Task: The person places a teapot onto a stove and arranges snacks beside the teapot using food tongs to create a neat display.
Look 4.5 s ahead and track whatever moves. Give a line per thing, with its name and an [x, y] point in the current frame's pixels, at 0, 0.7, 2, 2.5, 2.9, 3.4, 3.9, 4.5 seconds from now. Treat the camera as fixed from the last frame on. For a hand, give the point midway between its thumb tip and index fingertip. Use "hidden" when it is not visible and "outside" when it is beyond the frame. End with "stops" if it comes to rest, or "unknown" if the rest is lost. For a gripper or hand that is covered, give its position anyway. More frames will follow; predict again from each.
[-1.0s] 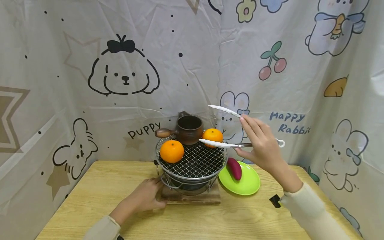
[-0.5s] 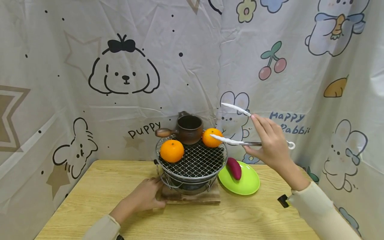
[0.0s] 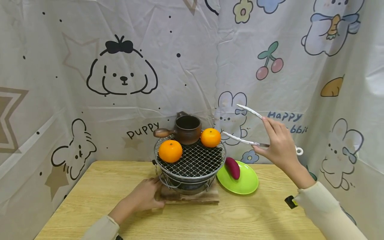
white food tongs: [262, 133] [264, 147] [256, 164] [256, 167] [255, 169] stops
right hand: [256, 132] [257, 146] [251, 163] [251, 166] [250, 168] [249, 170] stops

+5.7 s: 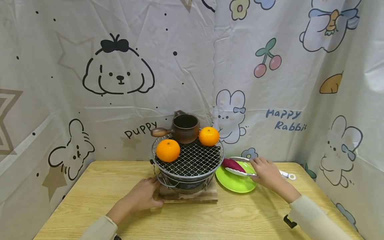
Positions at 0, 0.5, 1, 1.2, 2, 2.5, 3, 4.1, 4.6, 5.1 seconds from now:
white food tongs: [254, 168] [253, 166] [253, 166] [254, 165] [258, 157] [261, 151] [264, 143] [252, 131] [242, 135] [236, 141]
purple sweet potato: [233, 166] [233, 166] [232, 165] [232, 164] [235, 155] [236, 146] [237, 137] [224, 123] [212, 131] [206, 138]
right hand: [248, 168] [248, 166] [248, 165] [248, 164] [252, 157] [255, 150] [257, 144] [249, 131] [238, 135] [231, 141]

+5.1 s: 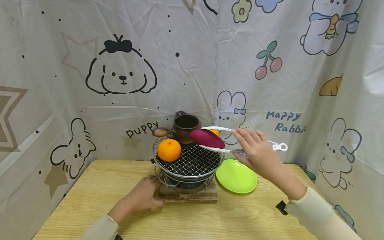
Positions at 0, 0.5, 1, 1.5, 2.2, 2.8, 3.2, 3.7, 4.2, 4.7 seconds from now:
white food tongs: [237, 141] [235, 143] [234, 144] [231, 146] [229, 147] [228, 148] [227, 148] stops
purple sweet potato: [207, 139] [206, 142] [205, 144] [202, 146] [200, 148] stops
right hand: [232, 141] [230, 143] [228, 144] [226, 145] [224, 147] [223, 147] [222, 147] stops

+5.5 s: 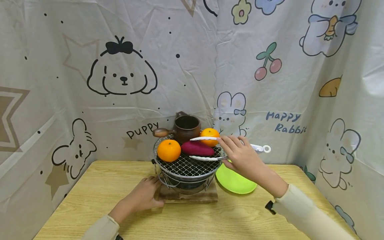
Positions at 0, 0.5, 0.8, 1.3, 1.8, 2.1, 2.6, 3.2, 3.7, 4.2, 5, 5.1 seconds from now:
white food tongs: [225, 149] [226, 148] [228, 145] [232, 143] [237, 138] [240, 134] [250, 134] [261, 142] [266, 150] [271, 156] [274, 166] [274, 167]
right hand: [219, 148] [220, 147] [222, 146] [226, 144] [231, 139] [234, 135] [244, 134] [256, 141] [260, 148] [264, 155] [267, 165] [267, 166]

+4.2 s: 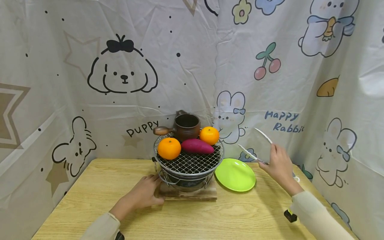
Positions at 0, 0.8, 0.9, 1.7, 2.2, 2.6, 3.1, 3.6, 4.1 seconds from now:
white food tongs: [269, 155] [273, 164] [273, 165] [275, 172] [275, 173] [275, 175] [274, 176] [274, 176] hidden
right hand: [263, 153] [266, 164] [266, 165] [268, 173] [268, 174] [268, 176] stops

